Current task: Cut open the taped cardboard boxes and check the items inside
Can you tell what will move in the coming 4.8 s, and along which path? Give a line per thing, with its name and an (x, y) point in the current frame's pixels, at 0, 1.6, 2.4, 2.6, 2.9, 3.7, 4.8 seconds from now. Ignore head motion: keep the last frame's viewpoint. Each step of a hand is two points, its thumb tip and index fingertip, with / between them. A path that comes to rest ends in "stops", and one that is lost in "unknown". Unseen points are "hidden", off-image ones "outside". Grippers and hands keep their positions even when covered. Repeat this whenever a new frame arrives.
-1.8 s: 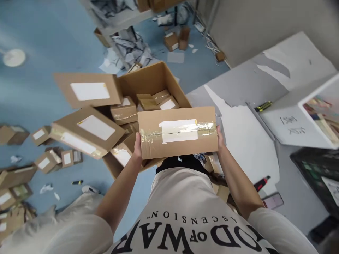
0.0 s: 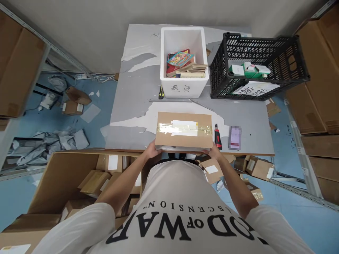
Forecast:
taped cardboard box with white label: (184, 131) (184, 129) (186, 124) (186, 124) (186, 125) (183, 124) (182, 129)
left hand: (162, 149)/(161, 141) (162, 144)/(161, 136) (164, 122)/(159, 131) (163, 123)/(160, 132) (162, 137)/(163, 131) (160, 121)/(159, 127) (158, 125)/(158, 127)
right hand: (202, 150)/(204, 139) (203, 145)/(205, 136) (209, 124)/(208, 130) (210, 124)/(207, 128) (208, 139)/(208, 131) (205, 122)/(203, 128) (207, 128)/(206, 134)

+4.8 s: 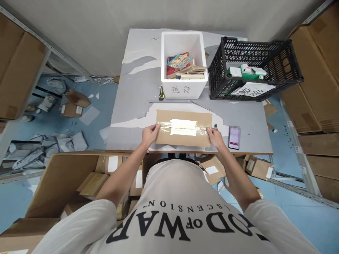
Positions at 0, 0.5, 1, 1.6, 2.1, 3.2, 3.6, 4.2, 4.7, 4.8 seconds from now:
taped cardboard box with white label: (183, 128) (184, 124) (184, 124) (183, 123) (182, 123) (183, 122) (183, 123) (184, 123) (183, 122) (184, 119)
red and black utility knife: (216, 128) (217, 137) (221, 114) (168, 120) (203, 121) (219, 132) (222, 138) (220, 138) (216, 132) (219, 122)
left hand: (159, 125)/(160, 127) (160, 120)/(159, 123) (171, 138)/(168, 128) (172, 139)/(169, 129) (172, 139)/(169, 129) (180, 140)/(173, 116) (179, 138)/(173, 117) (170, 117)/(164, 107) (160, 108)/(161, 109) (157, 112)/(159, 112)
right hand: (207, 127)/(206, 134) (215, 129)/(216, 129) (214, 120)/(218, 108) (178, 121)/(167, 119) (214, 123)/(199, 122) (222, 134)/(220, 127) (224, 141)/(220, 133) (221, 142)/(219, 138) (218, 130)/(216, 131) (220, 120)/(218, 121)

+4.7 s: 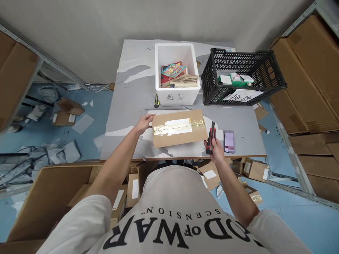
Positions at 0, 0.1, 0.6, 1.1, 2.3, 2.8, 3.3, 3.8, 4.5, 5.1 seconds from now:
red and black utility knife: (211, 138) (213, 128) (198, 104) (206, 130) (203, 149) (207, 111) (211, 121) (211, 137) (213, 152) (220, 140)
left hand: (155, 116)/(156, 116) (152, 120)/(154, 120) (160, 147)/(160, 146) (157, 137)/(158, 129) (162, 106)/(162, 105) (150, 138)/(149, 134) (159, 139)/(154, 130) (177, 144)/(166, 124) stops
right hand: (213, 136)/(211, 136) (214, 125)/(212, 127) (197, 102)/(195, 103) (207, 131)/(206, 129) (206, 150)/(203, 148) (207, 112)/(206, 114) (211, 122)/(209, 121) (212, 138)/(212, 130) (215, 154)/(212, 146) (221, 144)/(223, 138)

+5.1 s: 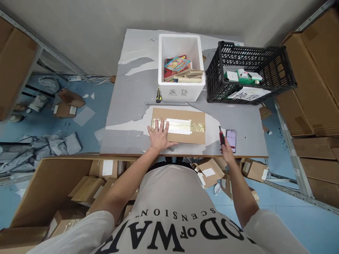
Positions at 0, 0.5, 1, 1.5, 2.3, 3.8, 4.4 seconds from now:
red and black utility knife: (222, 139) (208, 136) (206, 142) stops
left hand: (177, 141)/(168, 122) (174, 143)/(172, 132) (174, 144)/(173, 132) (174, 144)/(173, 132) (150, 139)/(160, 117) (174, 147)/(168, 138) (174, 146)/(166, 142)
right hand: (223, 143)/(225, 137) (209, 134)/(216, 128) (191, 118)/(187, 117) (189, 101)/(190, 97) (185, 160)/(179, 151) (174, 130)/(169, 121) (176, 128)/(172, 122)

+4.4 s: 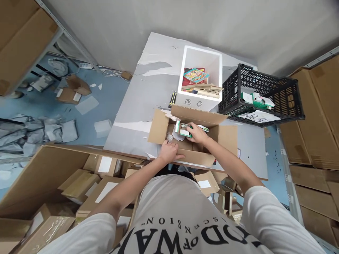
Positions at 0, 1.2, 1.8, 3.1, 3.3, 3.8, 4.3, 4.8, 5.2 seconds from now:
taped cardboard box with white label: (192, 137) (187, 118) (188, 122) stops
green and white product box: (190, 131) (204, 149) (197, 153) (196, 146) (197, 152) (198, 149) (203, 159) (217, 173) (217, 173)
light blue bottle: hidden hidden hidden hidden hidden (203, 155) (231, 147) (226, 136) (221, 138)
left hand: (185, 156)/(177, 150) (178, 136)/(176, 127) (193, 142)/(192, 134) (199, 160)/(197, 144) (200, 162)/(199, 145) (199, 162)/(199, 147) (210, 171)/(202, 142) (212, 156)/(209, 143) (210, 155)/(211, 148)
right hand: (188, 138)/(185, 131) (200, 151)/(205, 146) (193, 162)/(198, 153) (202, 154)/(198, 147) (203, 157)/(201, 148) (205, 160)/(204, 150) (247, 148)/(246, 131) (256, 118)/(243, 102) (240, 116)/(230, 107)

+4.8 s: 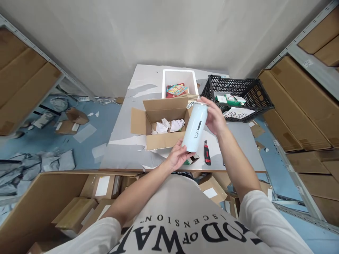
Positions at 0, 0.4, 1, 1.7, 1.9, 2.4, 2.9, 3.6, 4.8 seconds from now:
green and white product box: (191, 159) (191, 159) (191, 159) (191, 159) (191, 159) (191, 159) (190, 157) (184, 156) (186, 154)
light blue bottle: (195, 127) (194, 131) (192, 128) (194, 130) (192, 130) (196, 135) (209, 151) (203, 153) (189, 153)
left hand: (187, 146)/(188, 139) (186, 146)/(190, 142) (194, 150)/(181, 140) (185, 148)/(185, 144) (188, 151)/(181, 144) (195, 157)/(183, 146) (197, 170)/(189, 147) (190, 165)/(183, 156) (189, 163)/(185, 149)
right hand: (207, 107)/(201, 99) (200, 109)/(196, 106) (196, 117)/(198, 107) (207, 115)/(203, 104) (206, 114)/(202, 108) (201, 117)/(201, 115) (222, 156)/(226, 146) (212, 159)/(215, 149) (191, 154)/(188, 148)

